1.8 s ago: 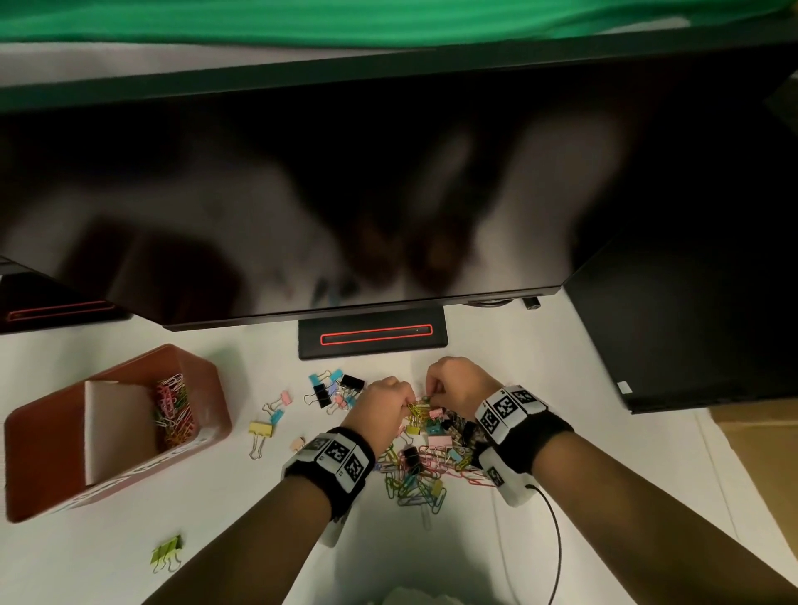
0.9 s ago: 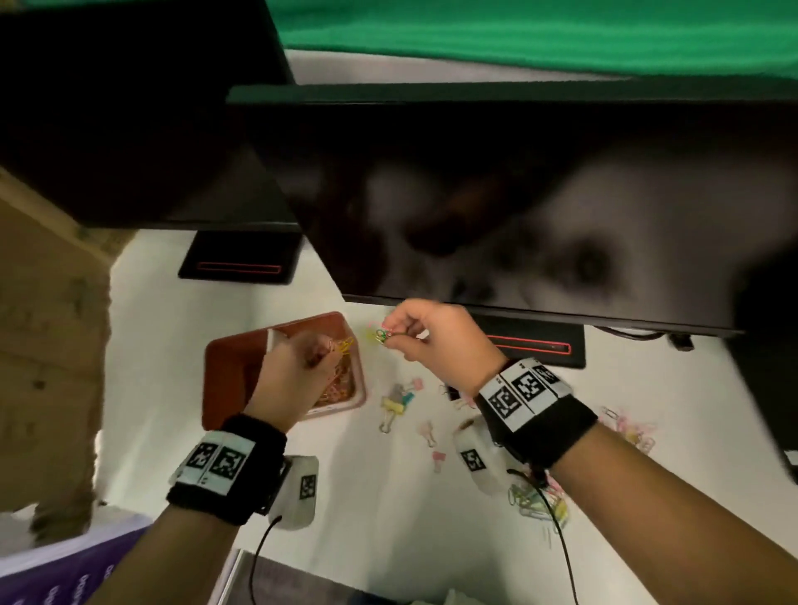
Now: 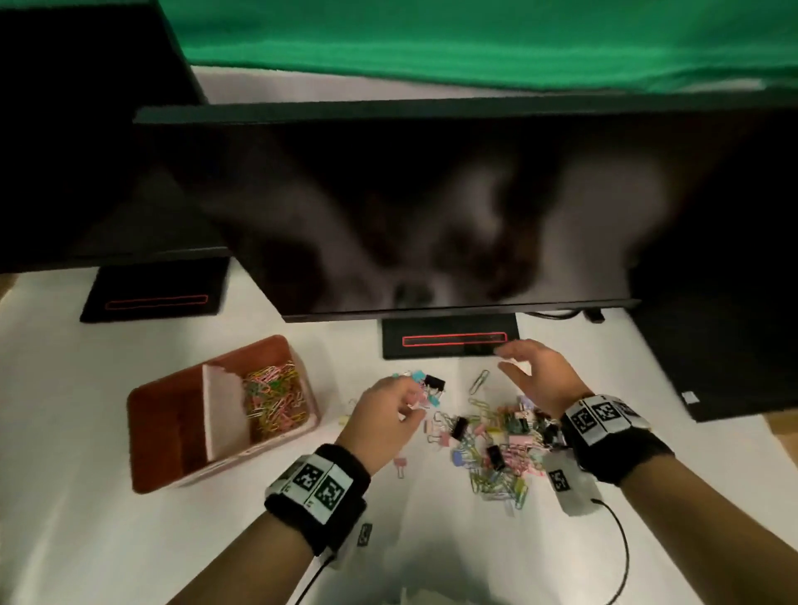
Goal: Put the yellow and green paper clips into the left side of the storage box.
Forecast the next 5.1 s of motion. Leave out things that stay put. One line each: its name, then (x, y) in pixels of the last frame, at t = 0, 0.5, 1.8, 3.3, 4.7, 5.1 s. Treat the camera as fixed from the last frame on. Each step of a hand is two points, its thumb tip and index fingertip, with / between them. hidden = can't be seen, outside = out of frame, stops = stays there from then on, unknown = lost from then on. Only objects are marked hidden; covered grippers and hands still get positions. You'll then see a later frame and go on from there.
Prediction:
black binder clip: (459, 428) (461, 428) hidden (402, 406) stops
blue binder clip: (458, 458) (458, 458) (458, 458) (458, 458) (445, 435) (421, 415)
left hand: (420, 406)/(425, 387) (473, 435)/(466, 411) (453, 418)/(454, 414) (361, 416)/(366, 407) (442, 435)/(428, 417) (428, 419)/(426, 400)
right hand: (501, 365)/(494, 354) (478, 418)/(464, 386) (484, 412)/(473, 405) (457, 383)/(443, 374) (464, 425)/(459, 419) (470, 417)/(465, 414)

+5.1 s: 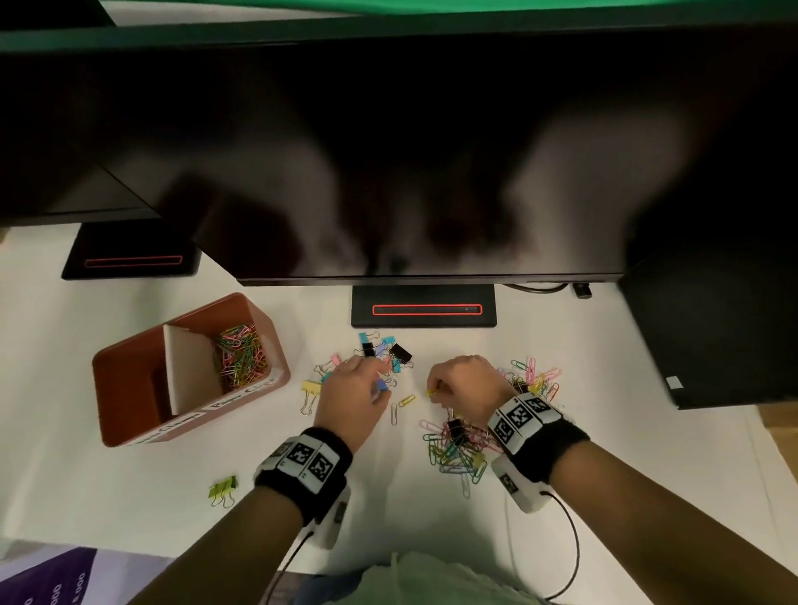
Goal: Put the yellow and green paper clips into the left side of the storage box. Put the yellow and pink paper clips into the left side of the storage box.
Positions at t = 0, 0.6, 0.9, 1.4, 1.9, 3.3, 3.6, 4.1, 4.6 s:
blue binder clip: (380, 385) (387, 385) (390, 385) (395, 384) (406, 387) stops
yellow paper clips: (431, 393) (423, 407) (419, 414) (414, 409) hidden (373, 345) (209, 313) hidden hidden
yellow paper clip: (407, 402) hidden hidden hidden hidden (354, 419) (201, 368) hidden hidden
left hand: (388, 390)/(388, 371) (409, 405)/(407, 403) (392, 412)/(395, 397) (393, 404)/(391, 405) (411, 424)/(406, 423) (358, 428)/(365, 418) (214, 377)/(208, 367) (252, 384)/(256, 359) (443, 450)/(446, 417)
right hand: (432, 390)/(429, 387) (425, 422)/(424, 414) (426, 421)/(426, 410) (415, 408)/(412, 399) (415, 410)/(413, 415) (365, 350)/(361, 346) (199, 320)/(197, 315) (273, 357)/(266, 349) (532, 412)/(528, 382)

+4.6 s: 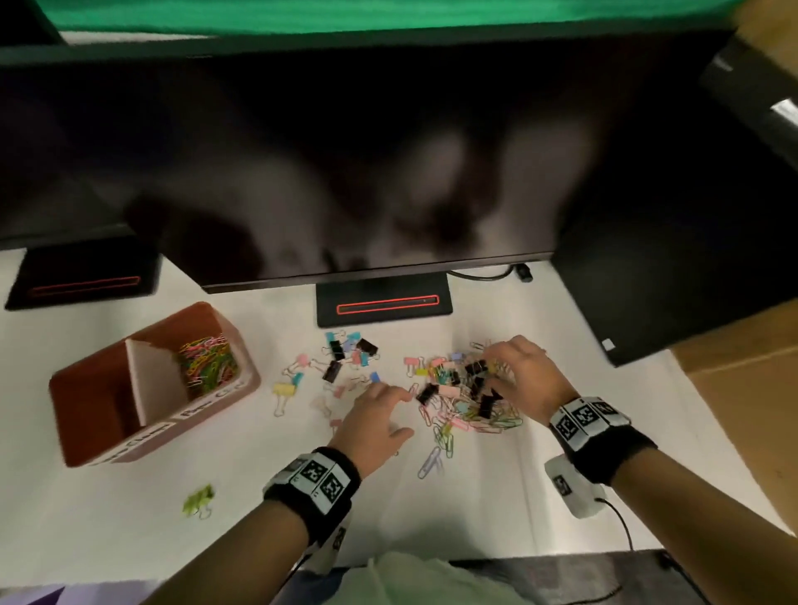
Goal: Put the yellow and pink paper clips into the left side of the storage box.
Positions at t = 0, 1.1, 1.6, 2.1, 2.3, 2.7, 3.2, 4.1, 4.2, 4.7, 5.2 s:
pink paper clip: hidden hidden (414, 399) (407, 390) (356, 373) (163, 347) hidden hidden hidden hidden hidden
yellow and pink paper clips: hidden (487, 358) (493, 350) (481, 335) (419, 324) (179, 332) hidden hidden hidden hidden hidden
black binder clip: hidden hidden hidden hidden hidden hidden hidden (475, 365) (484, 356) (496, 340) (495, 335)
small bunch of paper clips: hidden hidden hidden hidden hidden hidden hidden (426, 364) (425, 365) (403, 359) (390, 355)
left hand: (413, 427)/(413, 397) (418, 406)/(421, 382) (411, 399)/(419, 396) (399, 388)/(405, 389) (348, 376)/(354, 376) (165, 354)/(166, 353) (313, 371)/(323, 354) (428, 368)/(432, 356) (424, 370)/(421, 358) (403, 363)/(399, 361) (388, 357)/(390, 355)
right hand: (489, 383)/(483, 357) (499, 364)/(482, 355) (494, 354)/(492, 353) (480, 338)/(479, 339) (417, 329)/(416, 327) (180, 338)/(187, 332) (363, 341)/(360, 330) (478, 358)/(470, 354) (488, 349)/(481, 347) (505, 333)/(507, 336) (482, 357)/(466, 340)

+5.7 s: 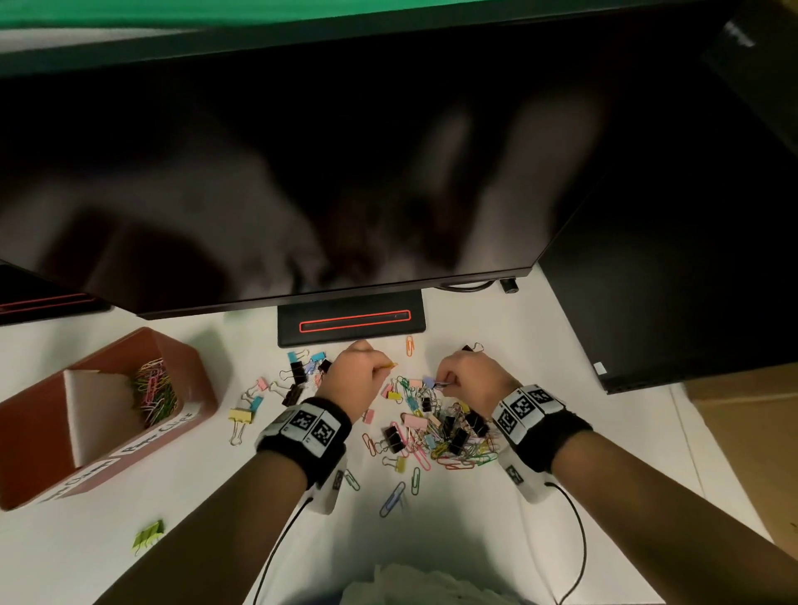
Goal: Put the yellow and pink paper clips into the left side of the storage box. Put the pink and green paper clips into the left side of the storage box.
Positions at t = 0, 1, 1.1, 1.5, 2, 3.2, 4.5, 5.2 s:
small bunch of paper clips: (391, 364) hidden hidden hidden (420, 357) (374, 389) hidden hidden
orange paper clip: (409, 346) (409, 346) (409, 346) (435, 335) (446, 345) hidden hidden hidden
left hand: (388, 364)/(391, 363) (397, 354)/(403, 349) (392, 356)/(397, 349) (409, 351)/(412, 342) (414, 354)/(414, 355) (373, 397)/(367, 392) (225, 415)/(231, 400) (354, 460)/(364, 443)
right hand: (442, 386)/(439, 381) (431, 381)/(433, 384) (438, 382)/(436, 385) (455, 376)/(452, 374) (475, 403)/(474, 402) (449, 385)/(444, 384) (312, 379)/(306, 367) (428, 397)/(414, 385)

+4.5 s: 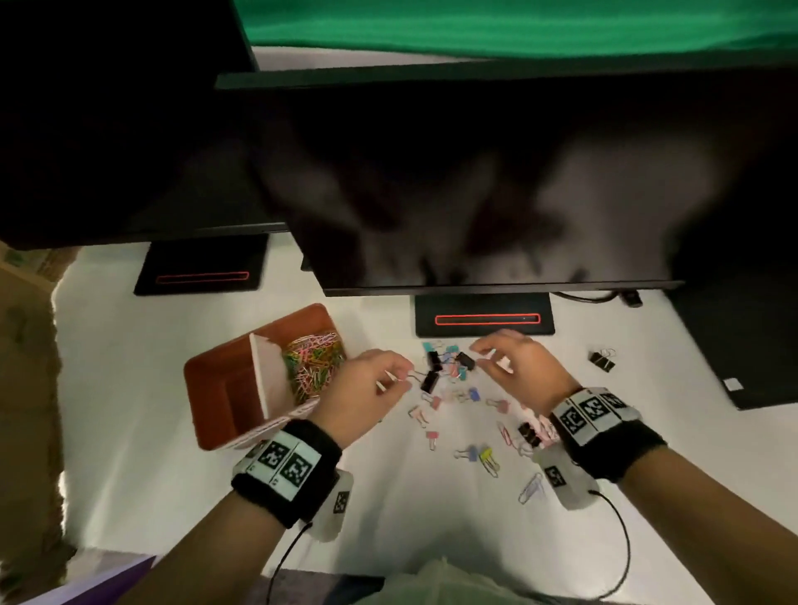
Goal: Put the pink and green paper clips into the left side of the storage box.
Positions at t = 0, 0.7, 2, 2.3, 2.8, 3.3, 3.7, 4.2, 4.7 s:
bunch of colored paper clips: hidden hidden hidden hidden hidden hidden (557, 410) (534, 418) (535, 419)
left hand: (409, 384)/(414, 371) (496, 445)/(504, 431) (535, 419)/(544, 402) (543, 418)/(535, 408) (488, 395)/(488, 394) (478, 436)/(481, 420) (474, 434)/(475, 423) (476, 426)/(472, 428) (470, 424)/(469, 430)
right hand: (477, 362)/(467, 351) (563, 394)/(547, 382) (587, 380)/(571, 375) (584, 395)/(569, 390) (591, 401)/(566, 392) (582, 428)/(561, 419) (566, 420)/(558, 402) (552, 411)/(542, 407) (549, 414)/(532, 409)

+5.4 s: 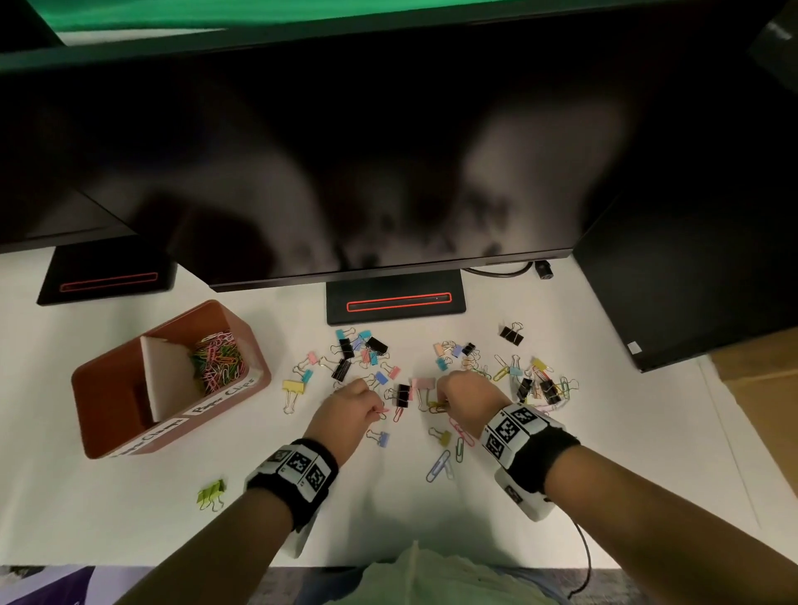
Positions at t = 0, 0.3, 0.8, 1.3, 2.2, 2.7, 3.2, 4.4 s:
pink and green paper clips: hidden hidden (374, 405) (362, 403) (275, 412) (156, 360) hidden hidden
bunch of colored paper clips: (438, 407) (438, 413) (433, 409) (401, 414) (386, 410) (182, 351) hidden hidden
left hand: (377, 411)/(379, 407) (379, 409)/(377, 410) (372, 410)/(370, 410) (362, 406)/(367, 402) (289, 414)/(295, 412) (163, 364)/(168, 338) (364, 419)/(368, 402) (455, 395)/(454, 396)
right hand: (457, 405)/(444, 399) (454, 405)/(446, 402) (445, 406)/(437, 403) (419, 409)/(406, 408) (393, 410)/(391, 412) (182, 359)/(179, 331) (455, 392)/(445, 379) (487, 388)/(479, 382)

